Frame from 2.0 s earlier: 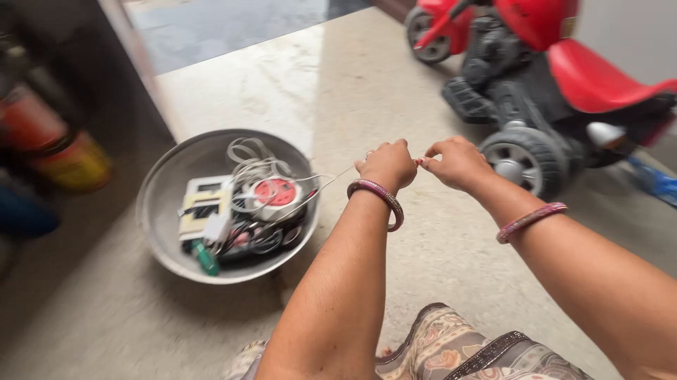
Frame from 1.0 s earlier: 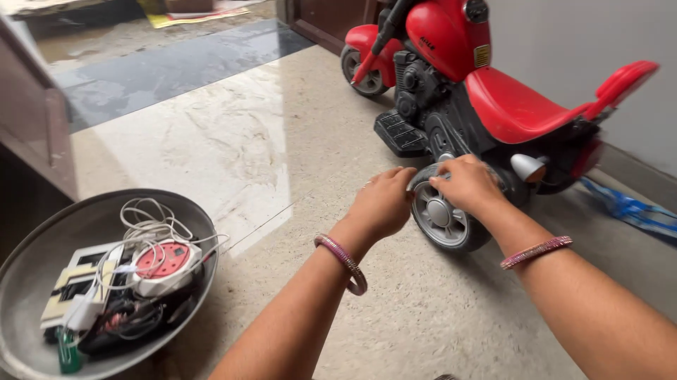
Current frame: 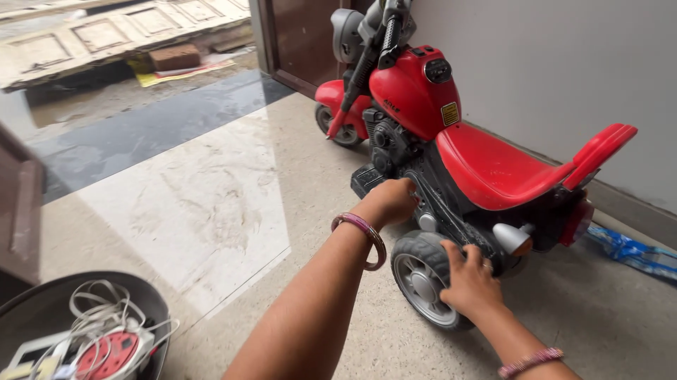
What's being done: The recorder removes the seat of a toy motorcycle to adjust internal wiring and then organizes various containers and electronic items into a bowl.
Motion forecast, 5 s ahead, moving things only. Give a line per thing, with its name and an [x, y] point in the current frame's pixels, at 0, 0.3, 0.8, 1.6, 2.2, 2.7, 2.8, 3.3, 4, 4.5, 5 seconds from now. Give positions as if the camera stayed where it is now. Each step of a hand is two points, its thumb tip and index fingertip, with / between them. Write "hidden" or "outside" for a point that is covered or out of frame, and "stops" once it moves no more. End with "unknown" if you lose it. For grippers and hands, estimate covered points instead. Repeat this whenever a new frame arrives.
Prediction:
red plastic seat: [495, 171] [495, 171] [495, 171] [495, 171] [495, 171] [495, 171] [495, 171] [495, 171] [495, 171] [495, 171] [502, 183]
left hand: [418, 200]/[413, 191] [408, 173]/[403, 165] [410, 155]/[405, 144] [438, 192]/[437, 183] [468, 200]/[468, 204] [477, 201]/[480, 199] [477, 199]/[479, 197] [475, 206]/[478, 205] [478, 198]/[479, 203] [475, 189]/[469, 195] [469, 174]/[457, 178]
right hand: [447, 298]/[444, 244] [474, 326]/[484, 266] [450, 254]/[456, 199] [488, 219]/[500, 181] [511, 232]/[509, 191] [527, 231]/[527, 197] [526, 228]/[528, 200] [487, 229]/[496, 183] [487, 221]/[499, 177] [480, 215]/[492, 158] [464, 139]/[477, 147]

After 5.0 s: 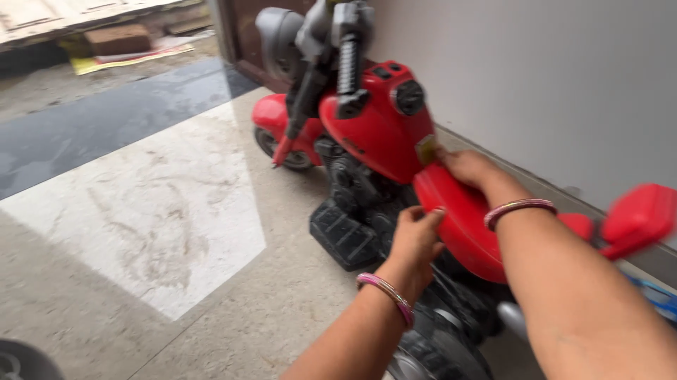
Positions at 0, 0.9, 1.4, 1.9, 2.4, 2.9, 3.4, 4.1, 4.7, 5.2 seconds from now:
red plastic seat: [481, 227] [497, 199] [475, 189] [451, 178] [363, 235] stops
left hand: [440, 208]/[426, 207] [458, 175]/[431, 163] [413, 165]/[409, 160] [366, 153]/[376, 152] [296, 180]/[310, 194] [302, 211]/[296, 202] [321, 214]/[306, 189] [326, 207]/[307, 188] stops
right hand: [436, 151]/[452, 157] [459, 80]/[456, 117] [472, 153]/[499, 138] [530, 169]/[558, 150] [423, 244]/[426, 231] [402, 233]/[405, 231] [399, 242]/[404, 238] [430, 208]/[446, 187] [450, 189]/[459, 179] [447, 191]/[456, 182]

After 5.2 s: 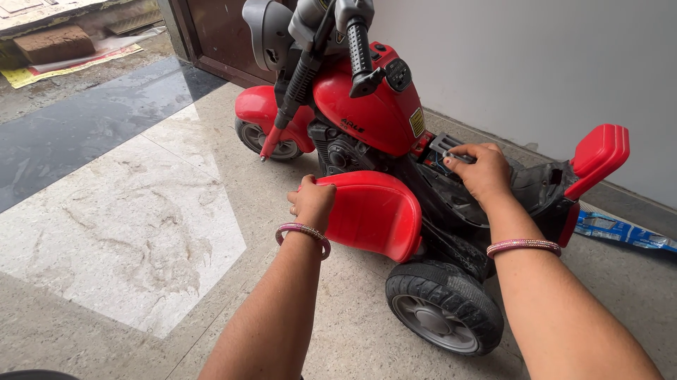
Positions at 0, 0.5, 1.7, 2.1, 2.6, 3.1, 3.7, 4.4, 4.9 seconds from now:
red plastic seat: [367, 214] [368, 214] [387, 204] [409, 197] [412, 193] [391, 199] [350, 219] [359, 233] [353, 225]
left hand: [332, 190]/[312, 176] [331, 189]/[312, 176] [339, 151]/[345, 154] [361, 144]/[367, 146] [366, 139]/[373, 141] [363, 135]/[367, 135] [401, 204]/[408, 200] [418, 224]/[427, 213] [424, 168]/[423, 160]
right hand: [446, 161]/[453, 152] [438, 174]/[444, 162] [452, 171]/[467, 153] [452, 171]/[461, 159] [456, 161]/[471, 151] [413, 183]/[413, 174] [424, 218]/[419, 196] [463, 185]/[463, 177] [480, 166]/[485, 160]

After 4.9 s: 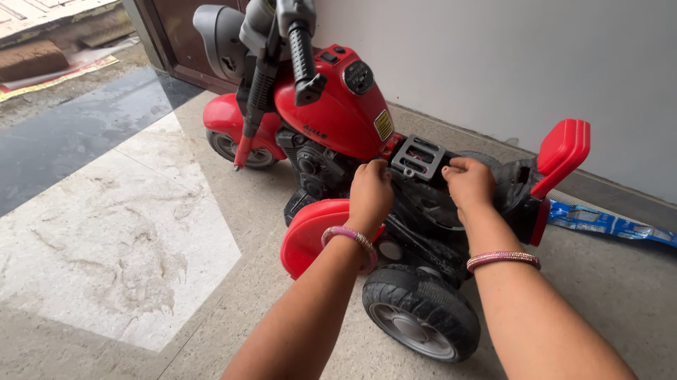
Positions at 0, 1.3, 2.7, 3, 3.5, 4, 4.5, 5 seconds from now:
grey slotted battery cover: [418, 158] [425, 151] [423, 145] stops
left hand: [387, 173]/[386, 165] [402, 150]/[401, 149] [400, 142]/[401, 137] [392, 146]/[399, 138] [406, 187]/[423, 171] [407, 189]/[424, 169] [394, 176]/[416, 156] [393, 175]/[410, 162]
right hand: [445, 168]/[450, 162] [444, 156]/[444, 156] [453, 150]/[450, 149] [438, 162]/[440, 145] [441, 154]/[448, 142] stops

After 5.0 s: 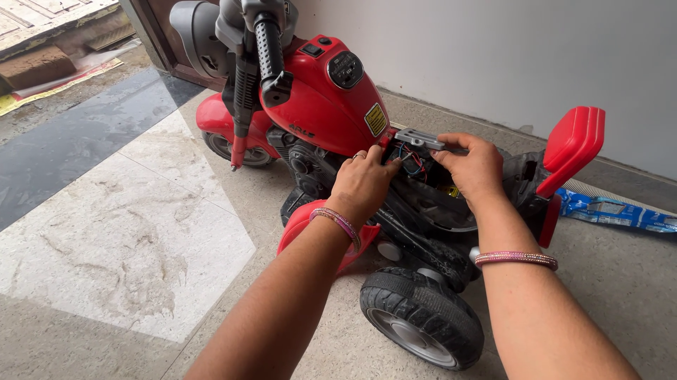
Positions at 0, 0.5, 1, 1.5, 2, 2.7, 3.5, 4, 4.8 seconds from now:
grey slotted battery cover: [420, 139] [420, 137] [421, 138] [420, 138] [419, 140] [414, 146] [410, 149] stops
left hand: [383, 175]/[401, 160] [381, 165]/[404, 143] [384, 162]/[401, 151] [396, 169]/[421, 148] [389, 170]/[412, 151] [369, 187]/[392, 150] [367, 191]/[385, 155] [377, 183]/[386, 158] [395, 199]/[405, 163]
right hand: [436, 155]/[440, 138] [436, 152]/[440, 138] [435, 152]/[440, 138] [434, 153]/[440, 139] [433, 154]/[438, 140] [429, 168]/[430, 148] [428, 174]/[424, 156] [435, 163]/[423, 156] [405, 149]/[414, 127]

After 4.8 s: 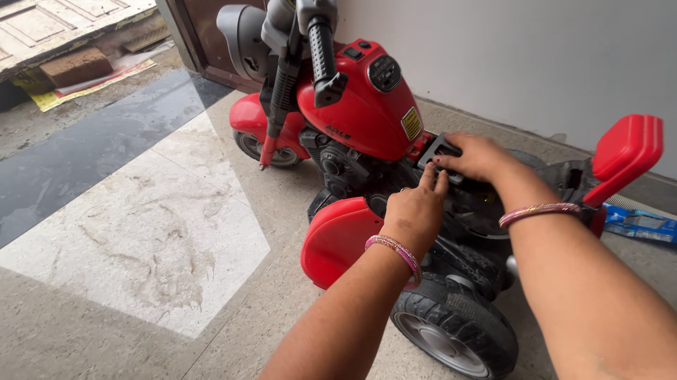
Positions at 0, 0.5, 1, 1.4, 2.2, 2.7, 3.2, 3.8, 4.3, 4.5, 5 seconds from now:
red plastic seat: [341, 241] [341, 241] [341, 241] [341, 241] [341, 241] [341, 241] [354, 242] [345, 244] [315, 272] [330, 274] [318, 233]
left hand: [428, 205]/[440, 170] [427, 206]/[442, 169] [430, 201]/[443, 168] [429, 203]/[447, 170] [420, 186]/[428, 162] [415, 190]/[426, 161] [356, 208]/[368, 189] [313, 222]/[319, 216] [270, 222]/[282, 240] [281, 252]/[279, 275] [274, 226]/[274, 215]
right hand: [437, 156]/[446, 134] [440, 170]/[447, 138] [443, 169]/[448, 137] [460, 153]/[468, 137] [482, 155]/[479, 147] [480, 157]/[476, 150] [445, 162]/[443, 160] [367, 230]/[376, 205] [333, 277]/[341, 269] [334, 310]/[335, 310] [351, 301]/[338, 285]

